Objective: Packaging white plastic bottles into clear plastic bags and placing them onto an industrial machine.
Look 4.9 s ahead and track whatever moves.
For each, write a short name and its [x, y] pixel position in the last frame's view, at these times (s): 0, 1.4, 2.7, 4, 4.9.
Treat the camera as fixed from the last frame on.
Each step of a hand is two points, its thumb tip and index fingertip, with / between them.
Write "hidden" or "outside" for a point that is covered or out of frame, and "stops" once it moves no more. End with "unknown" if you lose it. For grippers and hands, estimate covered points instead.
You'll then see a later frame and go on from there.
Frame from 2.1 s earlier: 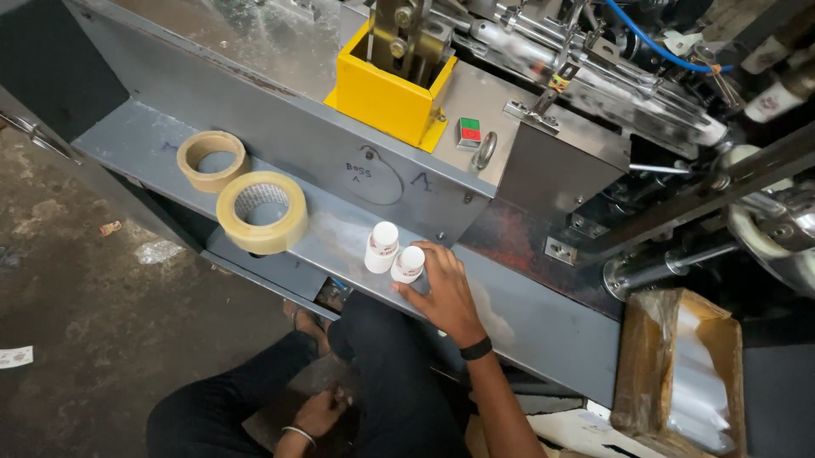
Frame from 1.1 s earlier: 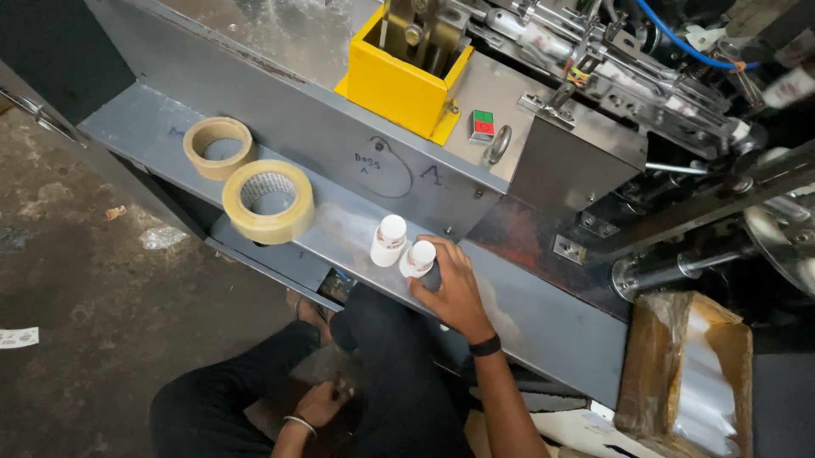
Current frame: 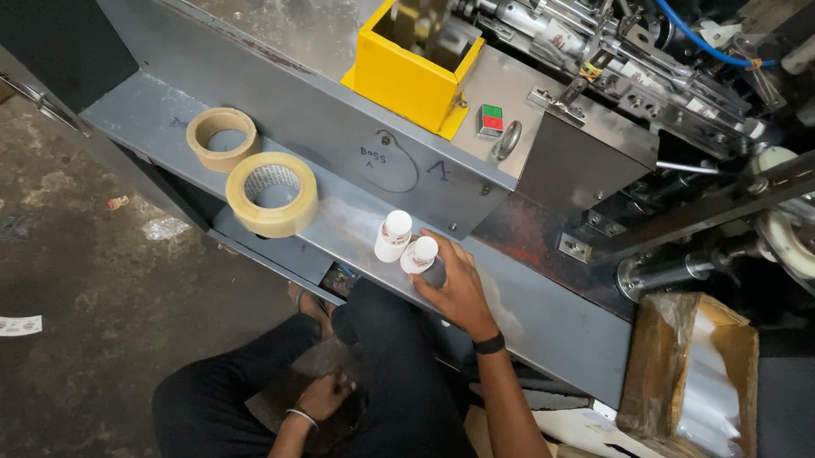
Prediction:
left hand: [354, 384]/[343, 384] [355, 384]/[344, 381] [355, 385]/[341, 368] [352, 388]/[341, 385] [353, 376]/[344, 370]
right hand: [411, 280]/[425, 230] [407, 280]/[424, 237] [407, 280]/[423, 238] [558, 270]/[603, 249] unknown

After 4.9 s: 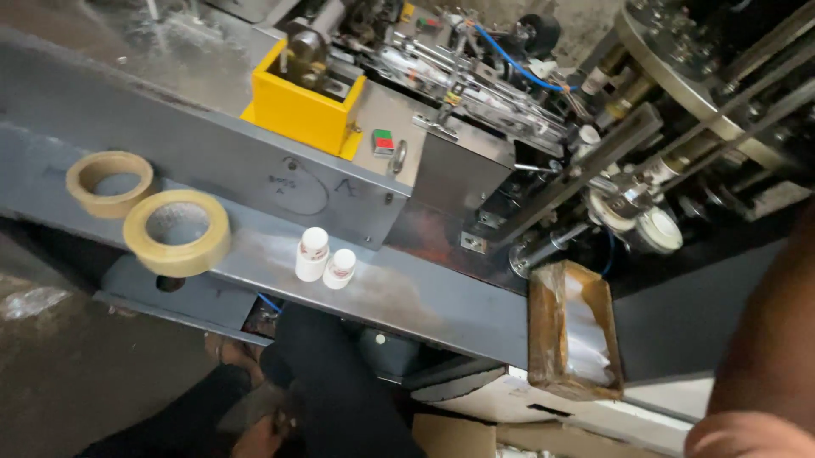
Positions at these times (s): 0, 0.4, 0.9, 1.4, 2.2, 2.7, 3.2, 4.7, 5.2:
tall stack of white paper cups: hidden [433, 251] [384, 256] [347, 252] [354, 261] [354, 261] [354, 261] [354, 261] [343, 257]
clear plastic bag: hidden hidden hidden hidden hidden hidden [582, 295] [329, 365] [356, 243]
left hand: [292, 421]/[281, 418] [293, 423]/[280, 421] [292, 421]/[281, 423] [294, 421]/[284, 419] [297, 422]/[284, 427] [292, 446]/[280, 434] [282, 432]/[271, 420] [342, 399]/[350, 402] [339, 300]/[346, 280]

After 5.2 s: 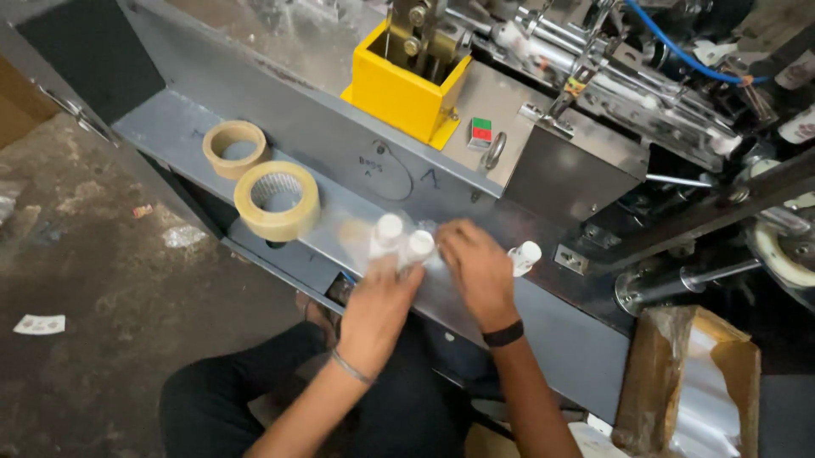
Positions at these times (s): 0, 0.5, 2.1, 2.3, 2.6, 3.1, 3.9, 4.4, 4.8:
short stack of white paper cups: [414, 258] [414, 368] hidden hidden hidden hidden hidden hidden hidden
tall stack of white paper cups: [419, 247] [446, 362] hidden hidden hidden hidden hidden hidden hidden
small stack of white paper cups: [523, 258] [523, 258] [523, 258] [523, 258] [523, 258] [472, 270] [422, 264] stops
short stack of white paper cups: hidden hidden hidden hidden [481, 285] [459, 279] hidden hidden hidden
clear plastic bag: [429, 237] [444, 360] hidden hidden hidden hidden hidden hidden hidden
left hand: [404, 291]/[413, 272] [405, 361]/[384, 354] [379, 371]/[384, 374] [343, 361]/[339, 369] [359, 375]/[355, 373] [357, 372]/[355, 379] [361, 379]/[355, 391] stops
right hand: [443, 253]/[440, 244] [354, 439]/[367, 423] unknown

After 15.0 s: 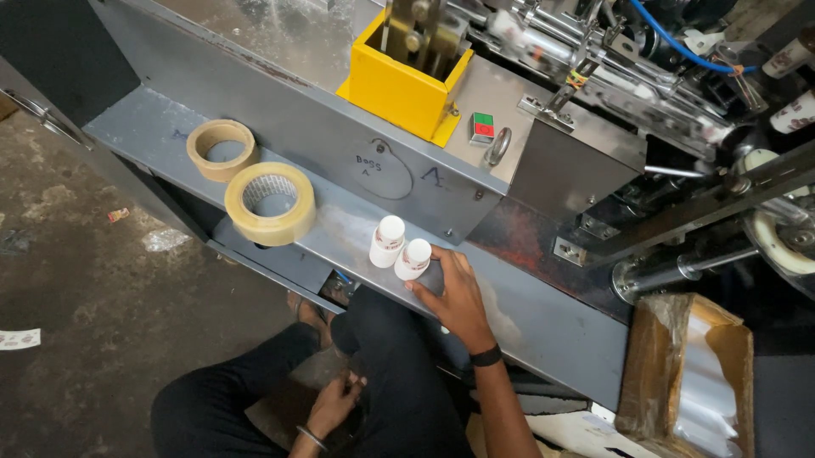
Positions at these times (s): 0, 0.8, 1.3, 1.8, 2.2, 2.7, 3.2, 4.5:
right hand: [406, 285]/[427, 250] [405, 285]/[427, 250] [407, 284]/[427, 249] [407, 284]/[428, 248] [406, 284]/[428, 248] [407, 284]/[428, 249] [399, 288]/[424, 249] [756, 218]/outside

